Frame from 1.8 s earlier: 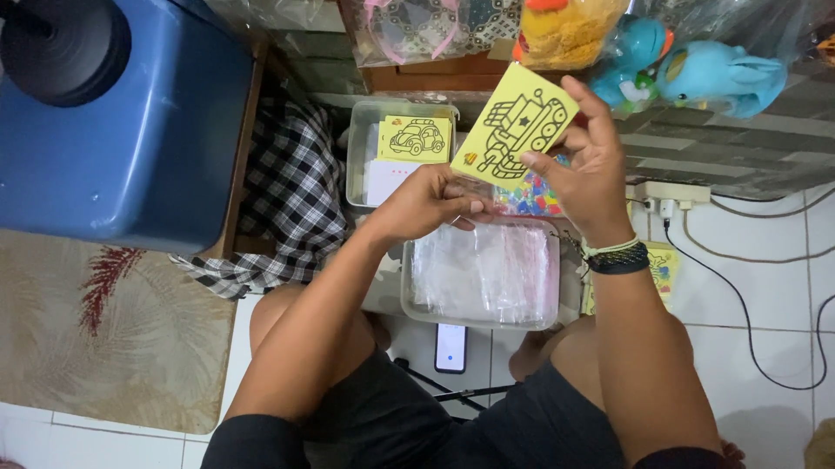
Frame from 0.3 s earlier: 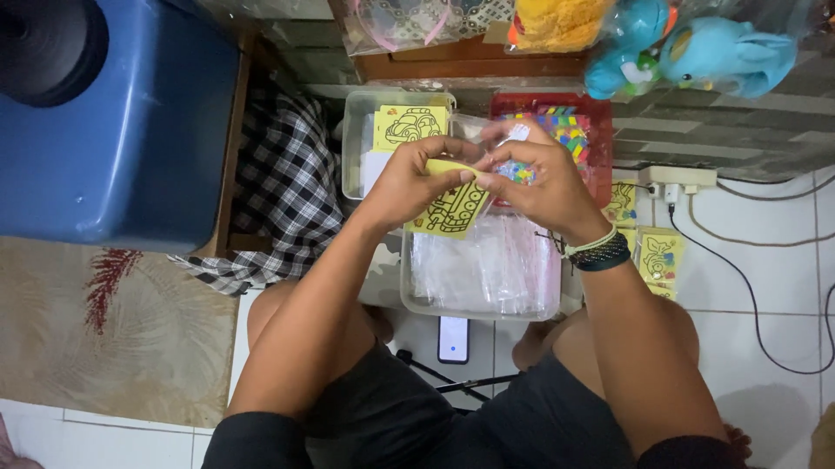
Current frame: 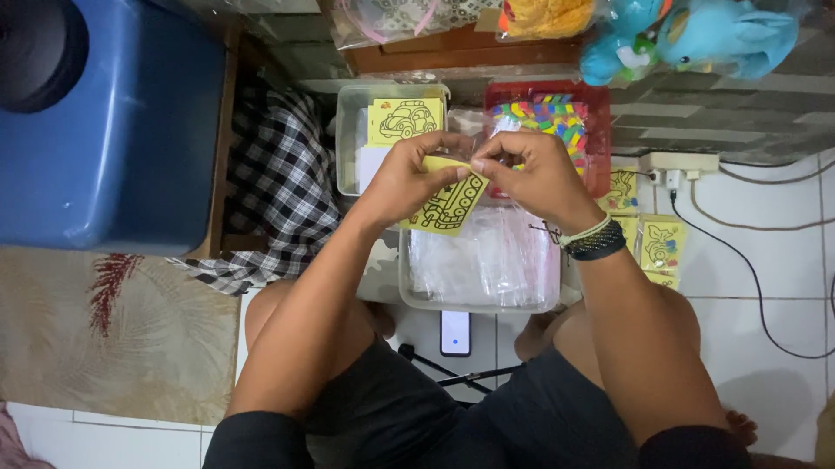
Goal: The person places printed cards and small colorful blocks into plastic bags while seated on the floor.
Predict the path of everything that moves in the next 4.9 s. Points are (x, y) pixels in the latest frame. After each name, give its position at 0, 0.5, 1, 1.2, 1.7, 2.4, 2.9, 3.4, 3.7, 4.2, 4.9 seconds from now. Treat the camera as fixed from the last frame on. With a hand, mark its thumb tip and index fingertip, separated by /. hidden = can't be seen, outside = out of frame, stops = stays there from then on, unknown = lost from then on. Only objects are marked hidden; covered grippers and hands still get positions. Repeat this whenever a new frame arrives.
yellow card with tank drawing: (447, 197) (453, 167) (422, 149) (420, 146) (415, 139) (429, 148) (464, 171) (468, 180) (465, 176) (468, 179) (462, 177)
clear plastic bag: (463, 172) (475, 142) (434, 121) (431, 117) (422, 113) (437, 120) (491, 146) (490, 157) (488, 154) (486, 159) (481, 159)
bunch of small colorful blocks: hidden hidden hidden hidden (547, 142) (551, 128) (565, 122) (527, 129) (546, 147) (516, 155) (512, 169)
left hand: (465, 174)/(470, 145) (442, 166)/(448, 154) (414, 147)/(419, 130) (413, 142)/(418, 124) (410, 137)/(412, 124) (420, 146)/(424, 129) (449, 173)/(449, 163) (459, 185)/(461, 174) (451, 181)/(456, 172) (453, 183)/(462, 168) (450, 179)/(460, 163)
right hand: (475, 171)/(473, 164) (504, 146)/(505, 142) (513, 180)/(535, 145) (529, 169)/(530, 158) (558, 138)/(542, 136) (566, 116)/(566, 113) (570, 110)/(582, 98) (539, 128)/(538, 122) (561, 133)/(560, 124) (513, 172)/(509, 171) (528, 160)/(518, 162)

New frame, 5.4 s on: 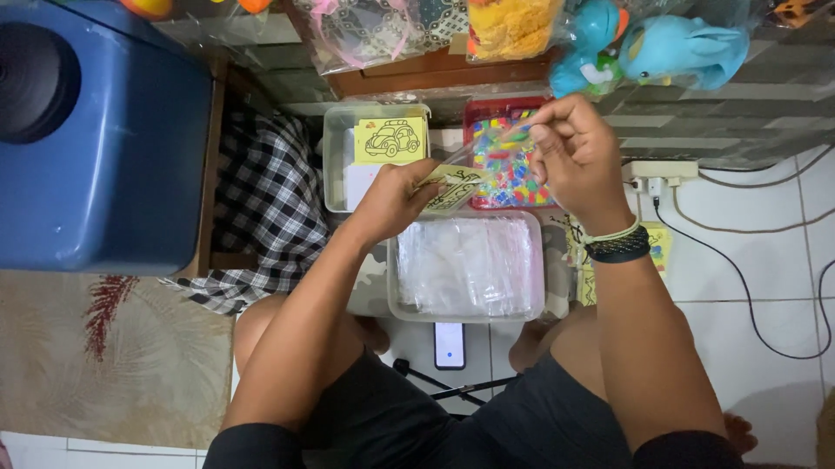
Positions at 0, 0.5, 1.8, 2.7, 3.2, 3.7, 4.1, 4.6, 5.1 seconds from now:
yellow card with tank drawing: (450, 188) (453, 187) (407, 136) (418, 153) (457, 189) (454, 194) (455, 188) (449, 179) (443, 186)
clear plastic bag: (475, 164) (469, 167) (409, 113) (431, 127) (475, 169) (466, 177) (464, 165) (456, 157) (450, 164)
bunch of small colorful blocks: (521, 152) (484, 163) (413, 125) (422, 143) (465, 182) (464, 187) (463, 180) (456, 177) (453, 194)
thin wooden stick: hidden hidden hidden (503, 133) (489, 147) (468, 164) hidden hidden hidden
left hand: (436, 190)/(443, 181) (443, 193)/(448, 182) (398, 138)/(400, 118) (409, 156)/(405, 133) (442, 195)/(447, 179) (448, 198)/(453, 184) (447, 190)/(450, 180) (443, 183)/(444, 174) (436, 162)/(441, 157)
right hand: (539, 126)/(537, 122) (497, 153)/(494, 145) (443, 190)/(432, 166) (515, 120)/(521, 104) (493, 141)/(501, 127) (459, 160)/(466, 149) (482, 139)/(467, 139) (474, 166)/(482, 160) (474, 157)/(484, 106)

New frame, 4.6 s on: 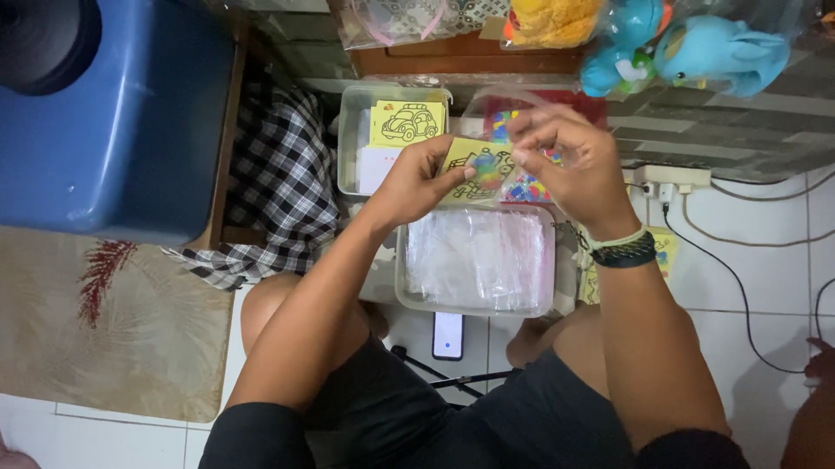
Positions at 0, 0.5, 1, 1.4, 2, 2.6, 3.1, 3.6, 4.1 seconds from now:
yellow card with tank drawing: (478, 171) (471, 178) (471, 172) (487, 169) (468, 161) (467, 163) (473, 163) (470, 157) (468, 145)
clear plastic bag: (488, 149) (479, 156) (479, 146) (498, 136) (472, 152) (470, 155) (473, 161) (470, 157) (470, 145)
bunch of small colorful blocks: (485, 169) (479, 187) (485, 183) (498, 185) (473, 173) (477, 175) (485, 173) (477, 176) (472, 166)
left hand: (471, 175)/(473, 165) (466, 152)/(471, 148) (453, 134)/(455, 112) (472, 161)/(476, 100) (452, 142)/(462, 120) (454, 138)/(456, 128) (457, 143)/(457, 135) (450, 133)/(448, 134) (449, 132)/(447, 126)
right hand: (508, 159)/(517, 153) (507, 150)/(523, 98) (508, 141)/(505, 157) (524, 120)/(520, 144) (508, 148)/(527, 88) (503, 146)/(508, 135) (510, 143)/(509, 137) (505, 145)/(516, 128) (515, 135)/(523, 129)

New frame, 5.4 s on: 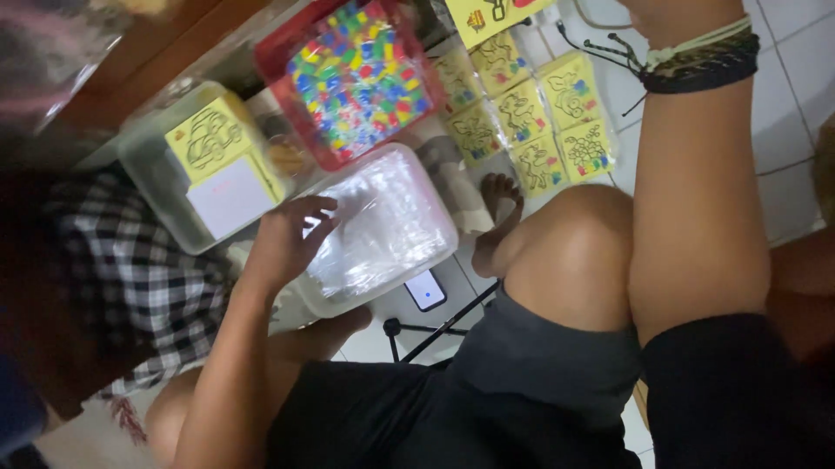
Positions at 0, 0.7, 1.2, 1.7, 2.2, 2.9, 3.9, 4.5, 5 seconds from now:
yellow card with tank drawing: (493, 10) (511, 75) (495, 55) (491, 54) (491, 54) (491, 54) hidden hidden hidden
clear plastic bag: (494, 12) (511, 75) (495, 55) (491, 54) (491, 54) (491, 54) hidden hidden hidden
bunch of small colorful blocks: (524, 3) (525, 79) (511, 59) (504, 62) (504, 62) (504, 62) hidden hidden hidden
clear plastic bag: hidden hidden hidden hidden hidden (359, 209) (230, 174) (194, 174) (223, 183)
left hand: (330, 223)/(333, 207) (339, 240)/(335, 211) (338, 243)/(336, 217) (336, 238)/(338, 216) (356, 213)/(340, 193) (356, 211)/(350, 205) (218, 195)/(213, 159) (221, 187)/(214, 170) (230, 192)/(220, 163)
right hand: outside (536, 64)/(552, 73) (518, 46)/(513, 45) (522, 50)/(517, 46) unknown

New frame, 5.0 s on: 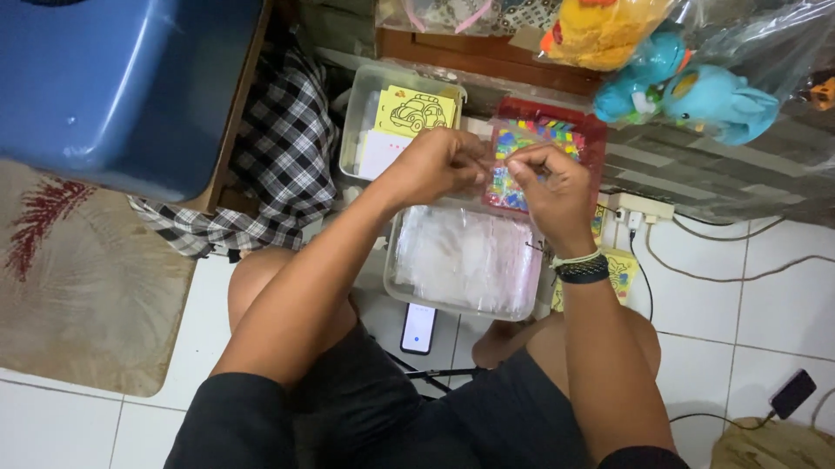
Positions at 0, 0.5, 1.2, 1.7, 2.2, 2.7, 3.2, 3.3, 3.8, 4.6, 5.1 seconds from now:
clear plastic bag: (488, 176) (439, 113) (420, 94) (425, 96) (429, 86) (462, 131) (490, 180) (489, 179) (488, 199) (504, 166) (489, 186)
yellow card with car drawing and white back: (382, 155) (382, 155) (410, 174) (444, 137) (453, 162) (581, 96) (580, 108) (576, 111) (547, 129) (500, 166) (481, 197)
left hand: (482, 183)/(491, 163) (430, 112)/(433, 94) (415, 95)/(412, 83) (416, 93)/(414, 72) (417, 94)/(413, 81) (447, 138)/(445, 131) (483, 185)/(485, 177) (484, 187)/(486, 178) (480, 188)/(482, 178) (477, 186)/(478, 176) (487, 190)/(492, 172)
right hand: (508, 163)/(509, 162) (461, 173)/(453, 161) (432, 158)/(432, 123) (424, 134)/(432, 117) (490, 160)/(489, 145) (610, 125)/(630, 110) (600, 131)/(618, 123) (596, 133)/(613, 123) (571, 139)/(587, 106) (529, 166)/(530, 149) (505, 179)/(505, 178)

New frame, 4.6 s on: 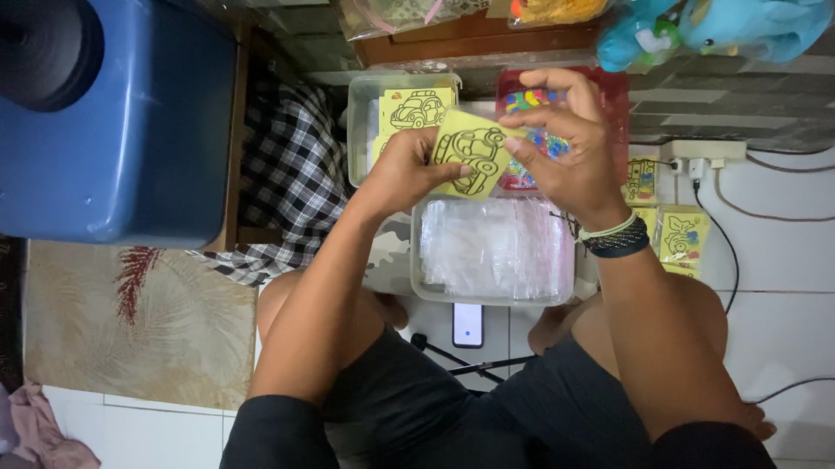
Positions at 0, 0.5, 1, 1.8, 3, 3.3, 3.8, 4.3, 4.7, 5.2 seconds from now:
clear plastic bag: (483, 151) (474, 174) (476, 138) (449, 117) (489, 146) (489, 145) (444, 98) (430, 88) (434, 97) (435, 99)
yellow card with car drawing and white back: (470, 155) (459, 190) (456, 160) (432, 147) (472, 170) (471, 168) (441, 124) (425, 109) stops
bunch of small colorful blocks: hidden hidden hidden (514, 151) (514, 126) (502, 136) (450, 134) (438, 118) stops
left hand: (464, 175)/(463, 164) (473, 178)/(475, 158) (440, 163)/(443, 153) (417, 148)/(416, 138) (458, 174)/(455, 167) (460, 173)/(460, 166) (430, 131)/(429, 118) (416, 114)/(414, 98) stops
right hand: (505, 147)/(501, 129) (488, 164)/(487, 162) (523, 129)/(523, 129) (530, 154)/(519, 152) (525, 132)/(522, 105) (523, 130)/(512, 113) (562, 85)/(559, 72) (493, 174)/(471, 167) (489, 170)/(474, 164) (479, 150)/(484, 148)

